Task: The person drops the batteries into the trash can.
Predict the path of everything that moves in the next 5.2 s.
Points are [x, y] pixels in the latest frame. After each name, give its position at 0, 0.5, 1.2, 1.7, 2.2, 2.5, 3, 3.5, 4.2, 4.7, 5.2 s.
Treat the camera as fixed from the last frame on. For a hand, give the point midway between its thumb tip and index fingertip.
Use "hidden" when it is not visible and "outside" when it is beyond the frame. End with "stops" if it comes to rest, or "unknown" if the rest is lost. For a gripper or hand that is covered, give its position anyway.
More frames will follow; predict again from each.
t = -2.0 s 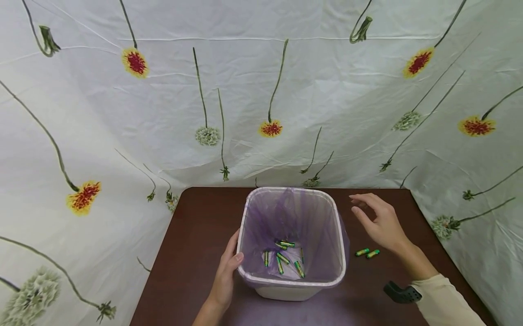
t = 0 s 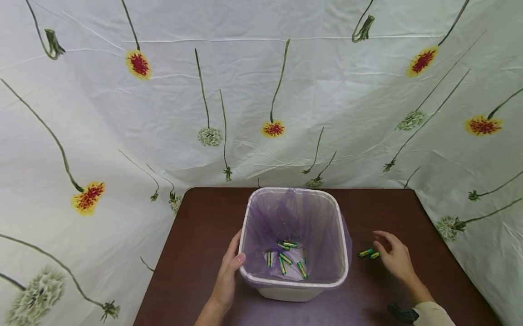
green and yellow battery: [375, 255] [376, 255] [380, 252] [376, 246] [371, 234] [371, 226] [360, 212] [339, 206] [304, 235] hidden hidden
right hand: [363, 237] [365, 252] [371, 255] [367, 247] [362, 236] [362, 227] [350, 215] [329, 209] [310, 200] [325, 197] [340, 196]

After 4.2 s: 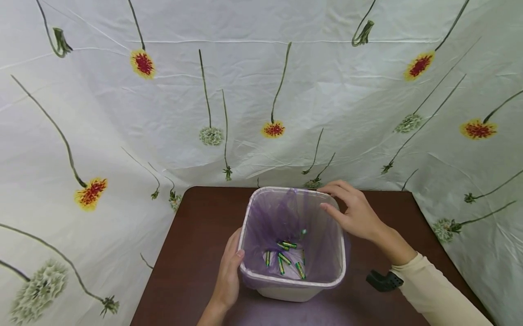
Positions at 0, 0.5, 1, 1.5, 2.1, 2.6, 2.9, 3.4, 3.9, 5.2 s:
green and yellow battery: [351, 229] [351, 229] [351, 229] [351, 229] [351, 229] [346, 225] [350, 228] [356, 232] [356, 227] [350, 196]
right hand: [309, 199] [323, 197] [338, 196] [345, 204] [340, 221] [336, 230] [337, 232] [342, 232] [346, 228] [334, 200]

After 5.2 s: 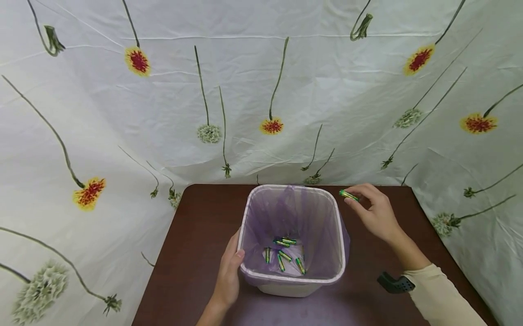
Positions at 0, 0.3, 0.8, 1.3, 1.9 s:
green and yellow battery: [349, 196] [337, 197] [319, 199] [297, 248] [297, 248]
right hand: [333, 197] [322, 199] [305, 202] [303, 199] [308, 200]

